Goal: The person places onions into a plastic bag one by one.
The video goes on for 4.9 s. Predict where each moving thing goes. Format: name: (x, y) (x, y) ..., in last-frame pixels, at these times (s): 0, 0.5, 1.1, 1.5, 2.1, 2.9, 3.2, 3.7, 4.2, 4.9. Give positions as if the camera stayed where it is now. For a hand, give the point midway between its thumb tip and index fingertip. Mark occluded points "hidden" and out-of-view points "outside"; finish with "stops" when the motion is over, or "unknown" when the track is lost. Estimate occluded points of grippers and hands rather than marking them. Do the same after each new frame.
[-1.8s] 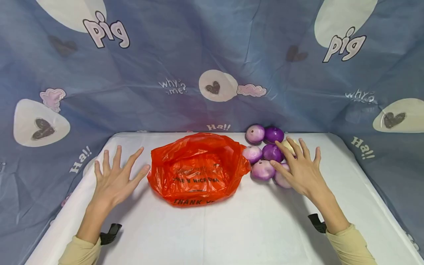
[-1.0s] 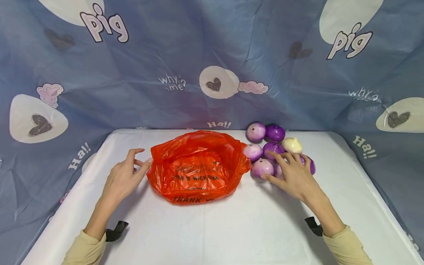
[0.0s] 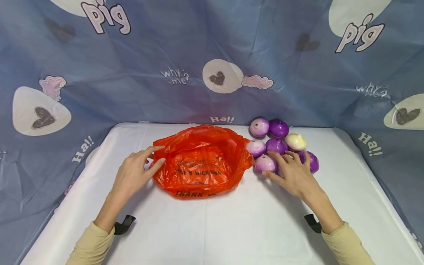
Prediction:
light purple onion: (265, 165) (265, 165) (266, 164) (269, 158) (272, 150) (258, 150) (248, 153) (231, 155) (208, 166) (189, 166)
right hand: (262, 162) (261, 164) (264, 162) (266, 158) (269, 152) (255, 153) (244, 156) (226, 158) (202, 169) (184, 169)

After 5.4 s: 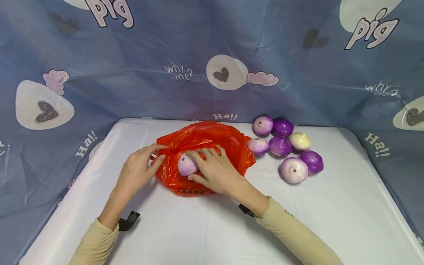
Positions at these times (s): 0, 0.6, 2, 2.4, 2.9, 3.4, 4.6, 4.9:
right hand: (183, 166) (178, 170) (179, 170) (182, 169) (193, 167) (218, 158) (261, 134) (258, 136)

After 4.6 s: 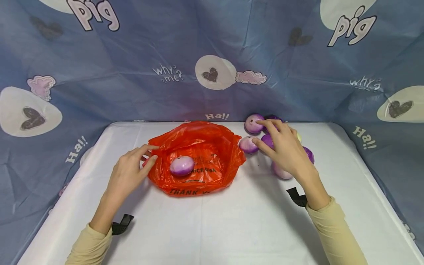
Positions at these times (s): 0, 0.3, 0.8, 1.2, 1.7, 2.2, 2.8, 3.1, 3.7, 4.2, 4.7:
light purple onion: (249, 145) (249, 145) (249, 145) (247, 144) (247, 144) (248, 143) (253, 129) (252, 123) (233, 131) (215, 144) (203, 160)
right hand: (252, 132) (249, 134) (243, 140) (243, 143) (242, 145) (242, 143) (249, 128) (248, 122) (227, 133) (209, 147) (197, 162)

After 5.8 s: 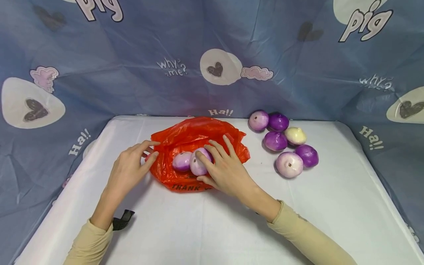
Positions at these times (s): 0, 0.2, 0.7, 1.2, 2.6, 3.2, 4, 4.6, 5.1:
right hand: (194, 165) (197, 164) (199, 166) (198, 166) (208, 154) (247, 132) (265, 131) (269, 139) (266, 140)

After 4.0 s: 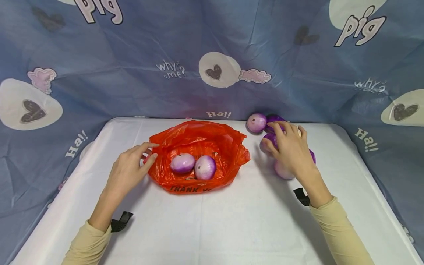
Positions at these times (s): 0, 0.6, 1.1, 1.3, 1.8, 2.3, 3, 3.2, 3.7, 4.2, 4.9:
dark purple onion: (268, 144) (269, 144) (268, 144) (268, 144) (267, 145) (267, 144) (267, 139) (267, 137) (261, 131) (253, 130) (225, 139)
right hand: (263, 133) (266, 141) (264, 142) (265, 143) (264, 145) (263, 144) (264, 139) (264, 137) (259, 131) (249, 132) (221, 141)

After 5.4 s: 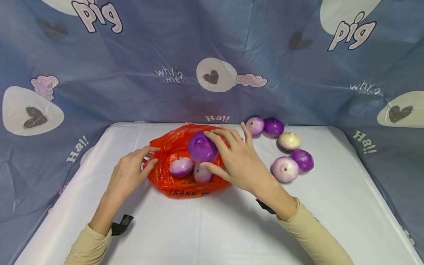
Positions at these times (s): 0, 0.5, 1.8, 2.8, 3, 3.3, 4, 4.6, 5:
dark purple onion: (203, 147) (195, 151) (193, 149) (197, 153) stops
right hand: (200, 149) (191, 151) (188, 148) (193, 152) (193, 152) (193, 153) (192, 152) (203, 152) (223, 142)

